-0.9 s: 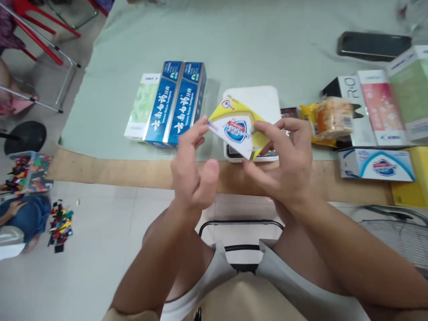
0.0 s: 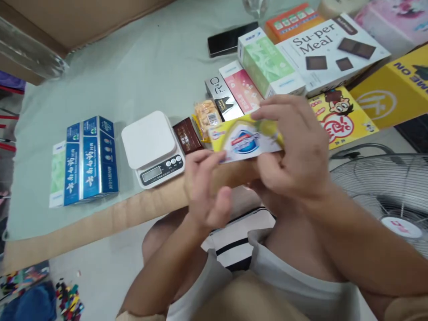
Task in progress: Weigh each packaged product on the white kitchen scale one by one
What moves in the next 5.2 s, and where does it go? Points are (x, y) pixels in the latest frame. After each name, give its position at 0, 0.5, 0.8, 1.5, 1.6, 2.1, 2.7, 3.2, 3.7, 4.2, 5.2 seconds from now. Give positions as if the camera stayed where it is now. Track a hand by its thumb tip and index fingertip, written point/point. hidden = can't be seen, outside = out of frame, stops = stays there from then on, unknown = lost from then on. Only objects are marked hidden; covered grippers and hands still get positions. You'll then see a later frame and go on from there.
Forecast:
yellow soap box: (245, 140) (265, 133) (258, 142) stops
blue toothpaste box: (99, 156) (99, 156) (99, 156) (105, 165) (110, 170) (108, 165) (150, 140) (146, 144) (123, 153) (138, 136) (172, 136)
white kitchen scale: (152, 149) (152, 149) (152, 149) (152, 149) (152, 149) (152, 149) (152, 149) (131, 163) (112, 172) stops
left hand: (227, 188)/(225, 154) (251, 166)/(246, 146) (191, 180)/(194, 164) (112, 202)/(114, 196) (113, 207)/(114, 200) (119, 205)/(86, 200) (137, 199)/(119, 169) (101, 187)/(106, 168) (113, 196)/(97, 179) (136, 191)/(124, 170) (168, 173)/(165, 156)
right hand: (261, 149)/(242, 117) (282, 142)/(270, 111) (232, 166)/(196, 143) (112, 215)/(82, 200) (112, 215)/(85, 203) (109, 226)/(92, 195) (153, 175)/(153, 146) (126, 173)/(139, 144) (114, 196)/(115, 164) (136, 185)/(132, 156) (171, 172)/(163, 156)

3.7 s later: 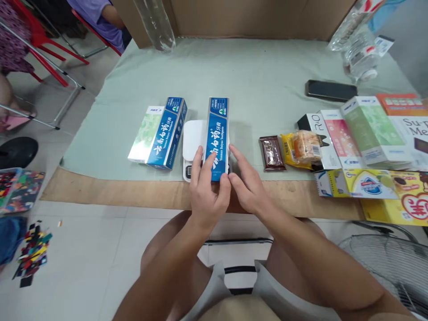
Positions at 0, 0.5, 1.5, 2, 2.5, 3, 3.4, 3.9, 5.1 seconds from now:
blue toothpaste box: (217, 137) (243, 130) (254, 140) (260, 142) stops
blue toothpaste box: (168, 133) (168, 133) (168, 133) (168, 133) (170, 134) (158, 127) (207, 139) (213, 140) (243, 136)
left hand: (223, 173)/(214, 152) (252, 179)/(253, 158) (258, 173)/(258, 157) (246, 172)/(247, 151) (172, 164)/(160, 153) (171, 171)/(151, 158) (221, 169)/(214, 159) (212, 168)/(202, 148) (240, 162)/(237, 145)
right hand: (226, 174)/(224, 146) (255, 174)/(248, 147) (264, 173)/(254, 156) (262, 175)/(253, 154) (180, 179)/(169, 165) (178, 197)/(159, 161) (215, 198)/(216, 158) (218, 193)/(217, 159) (251, 180)/(237, 163)

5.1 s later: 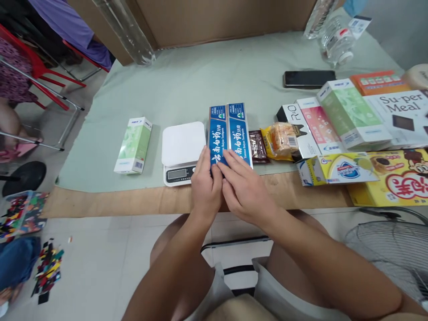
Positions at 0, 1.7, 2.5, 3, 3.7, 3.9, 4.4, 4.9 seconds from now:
light green and white box: (134, 144) (149, 129) (184, 132) (208, 71) (318, 105) (328, 106) (324, 109) (324, 118)
left hand: (215, 163)/(212, 145) (149, 175)/(134, 156) (177, 160)/(171, 147) (235, 146)/(233, 138) (337, 161)/(333, 139) (331, 162)/(340, 142) (332, 163)/(337, 144) (338, 165)/(336, 144)
right hand: (223, 179)/(211, 163) (129, 185)/(142, 156) (170, 163)/(174, 149) (242, 137)/(219, 123) (353, 120)/(335, 110) (349, 127)/(329, 118) (356, 128)/(335, 117) (361, 134)/(344, 123)

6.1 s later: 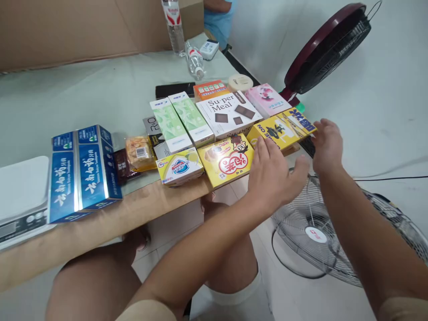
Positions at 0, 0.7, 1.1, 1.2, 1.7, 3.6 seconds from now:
yellow COME ON WATER box: (281, 130) hidden outside outside outside outside

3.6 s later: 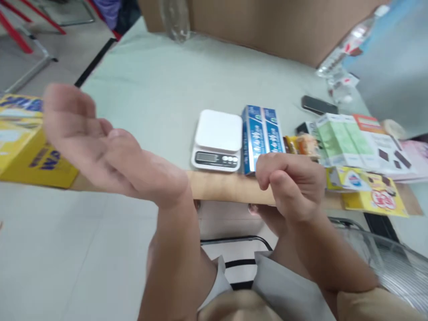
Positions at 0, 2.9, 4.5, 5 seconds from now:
white Super Meal box: (389, 153) (327, 103) (222, 118) (139, 135)
left hand: (121, 137)/(69, 84) (329, 113)/(306, 81) (197, 124)/(201, 112) (67, 162)/(65, 141)
right hand: (268, 176)/(262, 195) (337, 163)/(365, 113) (241, 157)/(249, 123) (151, 162)/(157, 136)

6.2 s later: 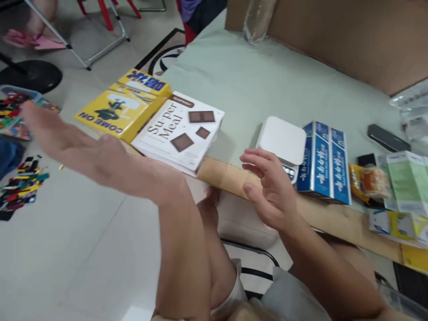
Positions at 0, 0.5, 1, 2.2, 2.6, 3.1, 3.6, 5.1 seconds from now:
yellow cartoon puff snack box: outside outside outside outside (331, 134) (307, 124) (262, 82) (178, 83)
right hand: (242, 185)/(238, 159) outside outside outside (313, 163)/(331, 139) (298, 157)/(312, 118) (258, 117)/(264, 75) (238, 76)/(236, 93)

